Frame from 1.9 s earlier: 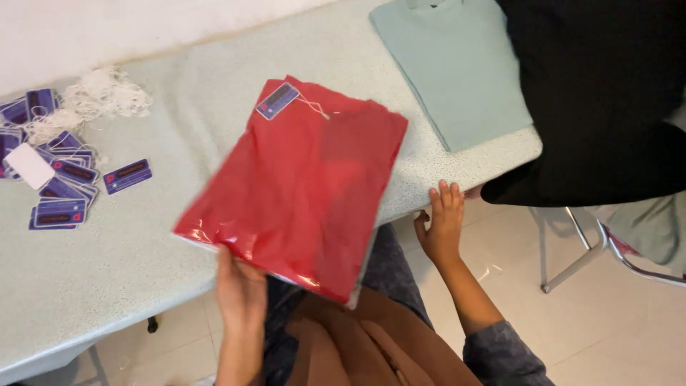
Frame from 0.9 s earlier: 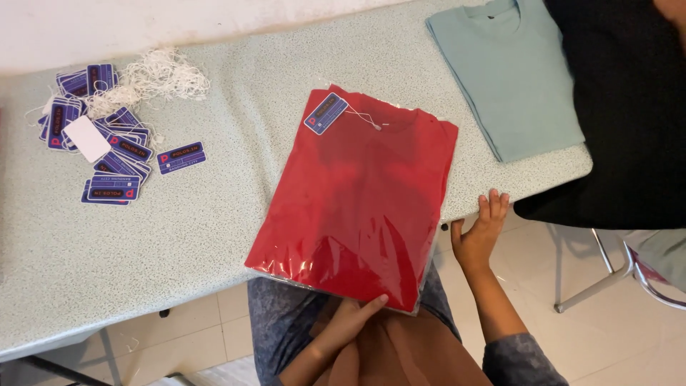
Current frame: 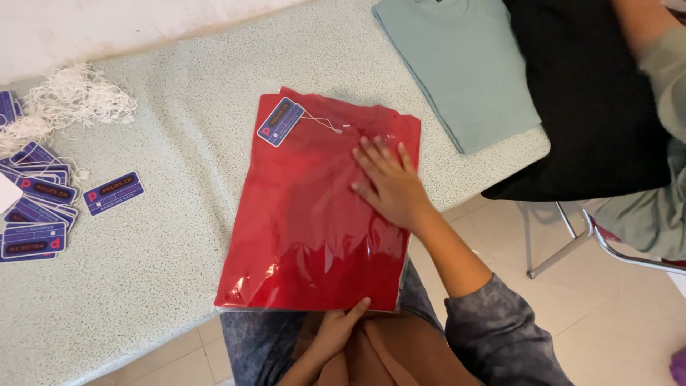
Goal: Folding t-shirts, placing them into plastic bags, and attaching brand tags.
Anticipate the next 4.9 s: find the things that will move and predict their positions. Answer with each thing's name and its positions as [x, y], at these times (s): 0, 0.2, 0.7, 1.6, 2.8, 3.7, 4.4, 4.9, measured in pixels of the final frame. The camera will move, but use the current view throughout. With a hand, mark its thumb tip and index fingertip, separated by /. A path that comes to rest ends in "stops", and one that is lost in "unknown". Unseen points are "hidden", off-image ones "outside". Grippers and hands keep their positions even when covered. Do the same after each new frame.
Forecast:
red t-shirt in clear plastic bag: [324, 202] [327, 199] [323, 198] [329, 204] [304, 214] [216, 301] outside outside
left hand: [366, 300]/[366, 285] [368, 298]/[373, 287] [366, 297]/[369, 283] [376, 304]/[378, 298] [307, 295]/[296, 281] [169, 340]/[178, 307] outside unknown
right hand: [352, 184]/[354, 148] [365, 159]/[368, 127] [375, 150]/[386, 122] [372, 154]/[386, 122] [343, 140]/[337, 118] [378, 111]/[370, 104] [364, 120]/[369, 107] [411, 169]/[433, 181]

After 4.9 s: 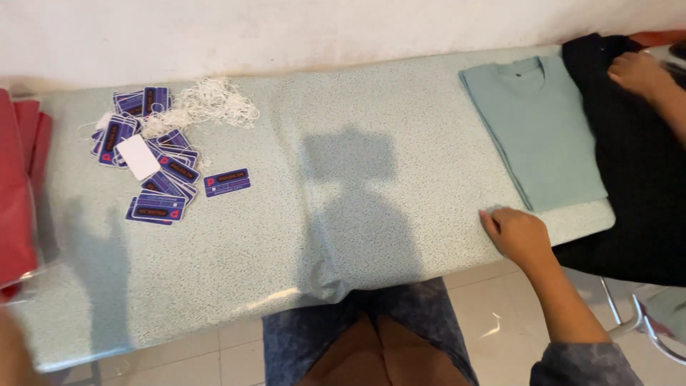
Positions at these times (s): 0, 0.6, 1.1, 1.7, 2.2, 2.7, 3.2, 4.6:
sage green t-shirt: [536, 131] [536, 131] [536, 131] [536, 131] [536, 131] [519, 156] [418, 201] [412, 199]
right hand: [479, 216]/[498, 231] [490, 210]/[503, 219] [379, 177]/[386, 179] [459, 251]/[467, 260] [537, 162]/[546, 141] [469, 187]/[493, 169] [381, 232]/[391, 198] [561, 271]/[556, 268]

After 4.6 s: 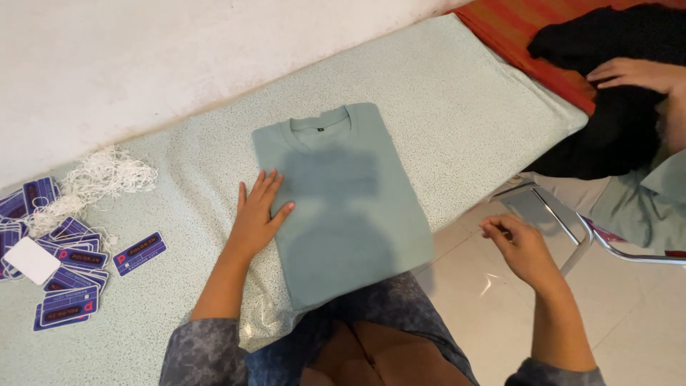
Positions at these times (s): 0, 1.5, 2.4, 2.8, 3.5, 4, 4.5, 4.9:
sage green t-shirt: [343, 204] [343, 204] [343, 204] [375, 128] [359, 187] [349, 182] [367, 179] [305, 235]
left hand: [295, 204]/[283, 177] [298, 208]/[274, 174] [291, 199]/[272, 171] [290, 196]/[270, 168] [345, 218]/[325, 187] [410, 233]/[385, 200] [317, 252]/[335, 229] [115, 385]/[116, 367]
right hand: [486, 226]/[484, 225] [316, 133]/[313, 135] [362, 195]/[350, 174] [382, 131]/[387, 114] [445, 166]/[461, 159] [442, 164]/[452, 164] [342, 244]/[331, 234] [385, 232]/[374, 219]

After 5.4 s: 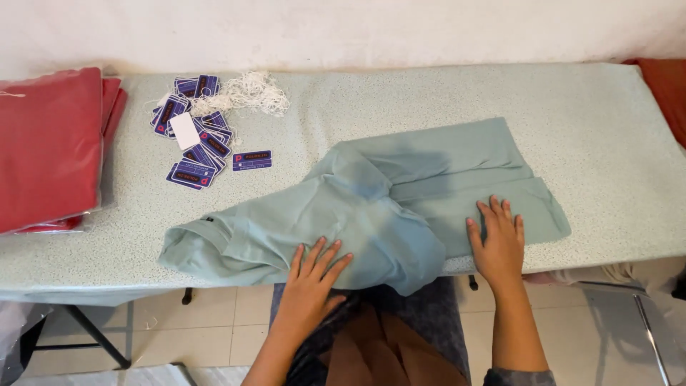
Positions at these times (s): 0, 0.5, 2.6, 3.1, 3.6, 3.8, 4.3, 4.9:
sage green t-shirt: [370, 209] [374, 218] [327, 94] [342, 126] [364, 176] [358, 175] [353, 186] [353, 186]
left hand: [338, 297]/[346, 257] [291, 287]/[310, 282] unknown
right hand: [471, 222]/[479, 205] [509, 223]/[520, 213] outside unknown

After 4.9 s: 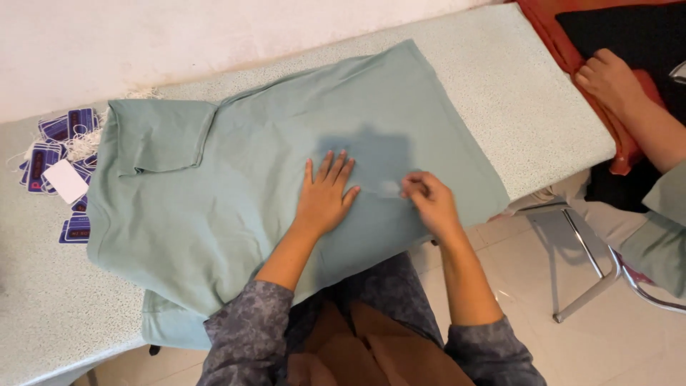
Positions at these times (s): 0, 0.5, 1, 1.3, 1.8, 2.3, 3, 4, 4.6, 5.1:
sage green t-shirt: [289, 182] [289, 182] [289, 182] [289, 182] [289, 182] [289, 182] [289, 182] [289, 182] [307, 191] [299, 193]
left hand: [359, 189]/[352, 162] [374, 212]/[363, 165] [374, 221]/[366, 176] [375, 220]/[366, 176] [375, 218]/[368, 173] [374, 220]/[364, 176] [376, 219]/[363, 175] [252, 239]/[212, 216] [159, 293]/[121, 280] [135, 367]/[83, 384]
right hand: [408, 187]/[406, 184] [495, 251]/[496, 241] [373, 201]/[374, 196] [382, 191]/[384, 189] [569, 256]/[570, 257] [483, 283]/[486, 260] [371, 164]/[385, 142] [374, 164]/[386, 142] [374, 163]/[387, 141] [471, 175]/[475, 163]

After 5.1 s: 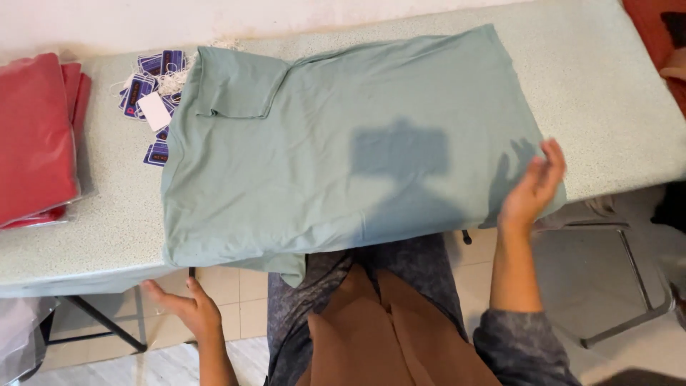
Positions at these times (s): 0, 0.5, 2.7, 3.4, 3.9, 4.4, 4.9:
sage green t-shirt: [354, 152] [342, 158] [363, 159] [362, 132] [359, 136] [358, 138] [351, 145]
left hand: [189, 277]/[146, 281] [264, 275]/[254, 272] [184, 298]/[194, 290] [159, 134]/[183, 123] [180, 217]/[159, 217] [184, 235]/[167, 231] [166, 228]/[148, 215]
right hand: [535, 159]/[542, 147] [525, 212]/[506, 206] [591, 206]/[572, 206] [548, 139]/[554, 140] [552, 136]/[555, 122] [354, 180]/[348, 163] [276, 135]/[278, 126]

